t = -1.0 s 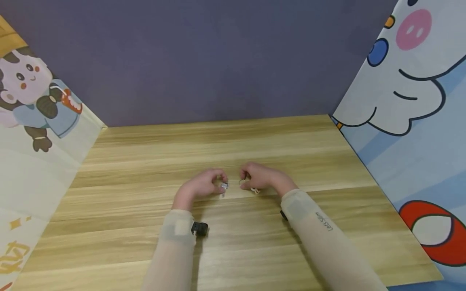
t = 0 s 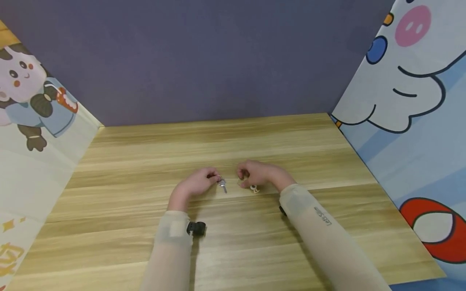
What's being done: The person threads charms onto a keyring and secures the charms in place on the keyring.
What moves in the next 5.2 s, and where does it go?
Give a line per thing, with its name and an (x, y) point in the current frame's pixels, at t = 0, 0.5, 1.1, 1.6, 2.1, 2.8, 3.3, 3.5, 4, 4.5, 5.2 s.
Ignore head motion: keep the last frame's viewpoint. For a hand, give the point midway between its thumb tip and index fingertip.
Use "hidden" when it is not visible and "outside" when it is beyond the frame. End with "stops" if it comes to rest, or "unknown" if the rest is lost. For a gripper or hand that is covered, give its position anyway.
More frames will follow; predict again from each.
small silver key with ring: (224, 185) (222, 178) (222, 158) (226, 159) (230, 167) (232, 165) (230, 171) (233, 170) (230, 171) (235, 167) (237, 171)
green and white charm keychain: (253, 188) (254, 187) (257, 185) (259, 178) (254, 175) (253, 176) (255, 176) (255, 177) (251, 176) (247, 174) (243, 168)
left hand: (221, 180) (222, 174) (221, 156) (227, 156) (231, 160) (233, 163) (232, 166) (232, 166) (231, 165) (236, 167) (240, 177)
right hand: (243, 184) (247, 183) (254, 177) (251, 172) (245, 166) (249, 163) (250, 165) (251, 165) (245, 165) (241, 166) (242, 173)

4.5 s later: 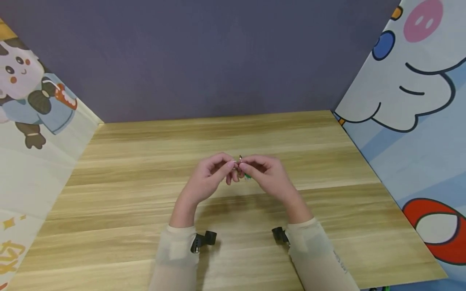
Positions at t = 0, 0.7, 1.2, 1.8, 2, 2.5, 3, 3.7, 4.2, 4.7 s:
small silver key with ring: (235, 167) (238, 172) (238, 176) (238, 174) (239, 175) (240, 178) (241, 180) (243, 177) (235, 177) (238, 174)
green and white charm keychain: (248, 175) (244, 168) (243, 167) (244, 167) (244, 168) (245, 170) (246, 172) (259, 173) stops
left hand: (236, 167) (240, 177) (239, 180) (236, 174) (236, 174) (237, 178) (239, 179) (243, 177) (240, 165) (239, 170)
right hand: (242, 166) (243, 172) (243, 174) (247, 168) (248, 168) (248, 172) (250, 173) (247, 176) (242, 173) (243, 171)

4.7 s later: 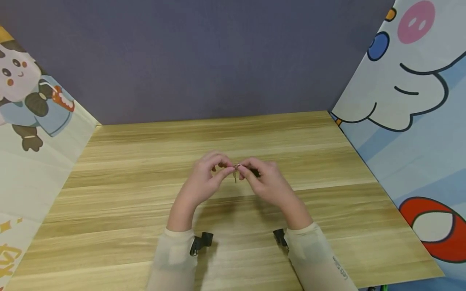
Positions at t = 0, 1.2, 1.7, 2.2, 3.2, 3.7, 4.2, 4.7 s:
green and white charm keychain: (253, 171) (243, 169) (243, 165) (242, 169) stops

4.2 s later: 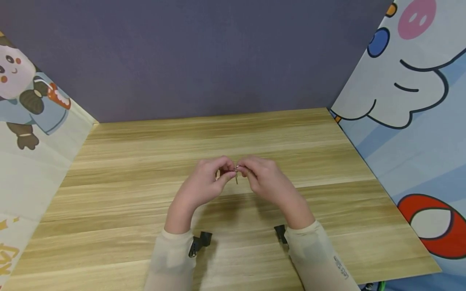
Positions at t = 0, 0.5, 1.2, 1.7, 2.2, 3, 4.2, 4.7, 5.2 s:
small silver key with ring: (236, 176) (236, 178) (237, 179) (235, 177) (241, 175) (239, 181) (238, 178) (236, 177) (231, 165)
green and white charm keychain: (239, 167) (240, 169) (241, 167) (241, 168) (244, 166) (241, 170) (242, 168) (242, 167) (256, 166)

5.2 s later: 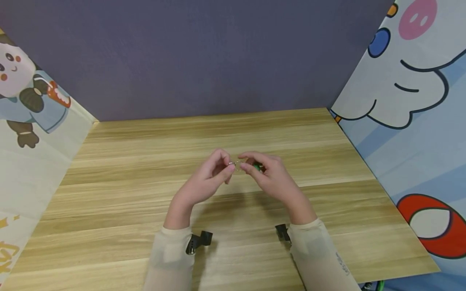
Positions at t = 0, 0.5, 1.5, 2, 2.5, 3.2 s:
small silver key with ring: (232, 164) (225, 168) (225, 163) (226, 165) (222, 167) (223, 179)
left hand: (233, 170) (232, 173) (233, 165) (232, 166) (228, 168) (228, 182)
right hand: (241, 164) (247, 163) (254, 160) (257, 161) (254, 163) (250, 176)

